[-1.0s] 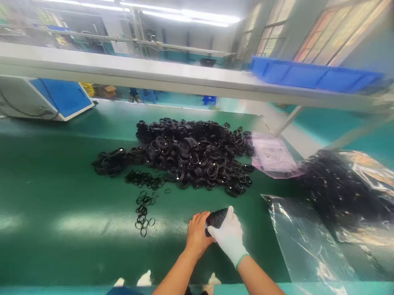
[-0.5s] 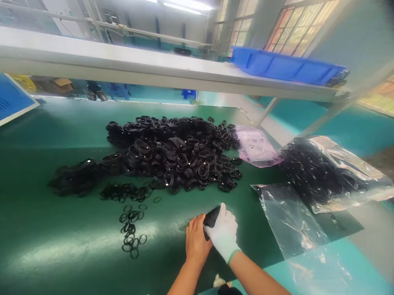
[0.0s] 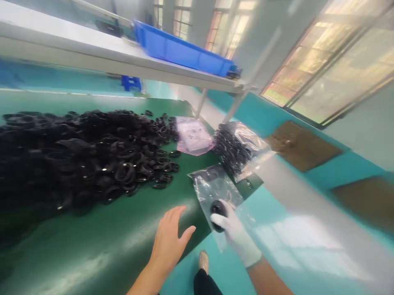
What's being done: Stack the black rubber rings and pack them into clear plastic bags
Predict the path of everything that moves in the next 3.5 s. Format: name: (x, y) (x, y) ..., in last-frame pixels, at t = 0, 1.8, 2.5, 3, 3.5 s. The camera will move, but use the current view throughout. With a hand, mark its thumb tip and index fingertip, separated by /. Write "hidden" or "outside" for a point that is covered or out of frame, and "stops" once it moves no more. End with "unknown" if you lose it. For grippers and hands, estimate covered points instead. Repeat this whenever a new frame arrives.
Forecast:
clear plastic bag: (219, 203) hidden (228, 196) (227, 197) (225, 198)

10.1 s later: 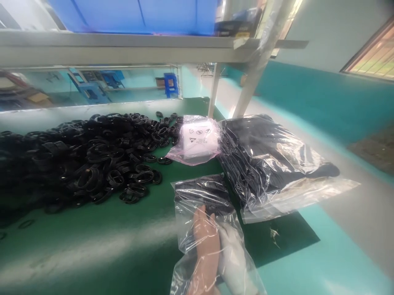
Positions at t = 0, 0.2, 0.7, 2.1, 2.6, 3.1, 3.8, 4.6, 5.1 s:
clear plastic bag: (211, 238) (210, 238) (207, 234) (218, 246) (213, 244) (219, 241) stops
stack of black rubber rings: hidden hidden hidden hidden hidden (133, 194) (53, 272) (111, 241) (111, 240)
small bunch of black rubber rings: hidden hidden hidden hidden hidden hidden (73, 230) (100, 237) (105, 242)
right hand: (220, 239)/(216, 223) (219, 239)/(215, 223) (220, 231)/(229, 209) outside/(222, 283) outside/(175, 285) unknown

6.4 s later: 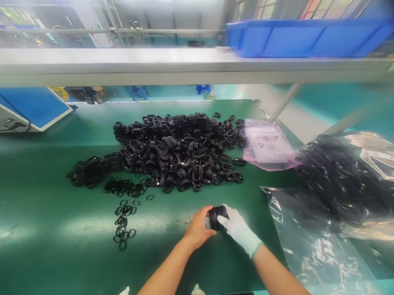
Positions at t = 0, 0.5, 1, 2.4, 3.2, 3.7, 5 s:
small bunch of black rubber rings: hidden hidden hidden (196, 175) (193, 212) (191, 209) hidden
left hand: (214, 234)/(212, 207) (205, 214)/(202, 197) (191, 218)/(198, 217) (199, 189)/(199, 173) (194, 222)/(190, 220) (193, 220)/(191, 218) (208, 239)/(205, 211)
right hand: (221, 216)/(224, 205) (217, 219)/(224, 206) (217, 219)/(224, 205) (212, 223)/(222, 211) stops

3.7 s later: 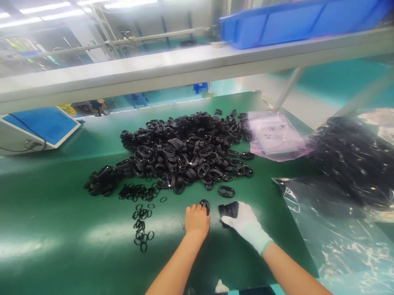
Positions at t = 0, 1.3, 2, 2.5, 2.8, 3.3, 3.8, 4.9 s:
left hand: (208, 218)/(205, 216) (226, 235)/(219, 208) (212, 214)/(220, 209) (222, 232)/(219, 204) (223, 233)/(219, 204) (226, 230)/(221, 203) (227, 233)/(223, 204) (223, 238)/(218, 206)
right hand: (226, 218)/(235, 207) (226, 218)/(238, 204) (224, 219)/(232, 208) (223, 216)/(238, 201) (231, 219)/(234, 205) (231, 218)/(234, 206) (231, 219)/(234, 205) (222, 221)/(241, 202)

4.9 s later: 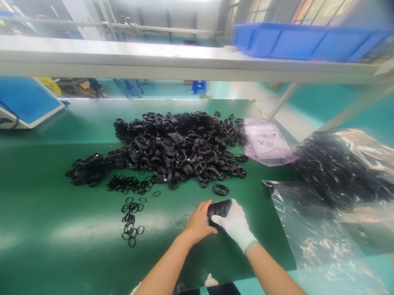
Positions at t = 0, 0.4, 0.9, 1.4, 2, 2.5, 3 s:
left hand: (216, 232)/(212, 202) (210, 218)/(207, 206) (214, 212)/(210, 217) (214, 214)/(211, 217) (206, 209)/(213, 206) (212, 230)/(211, 203) (209, 224)/(210, 202)

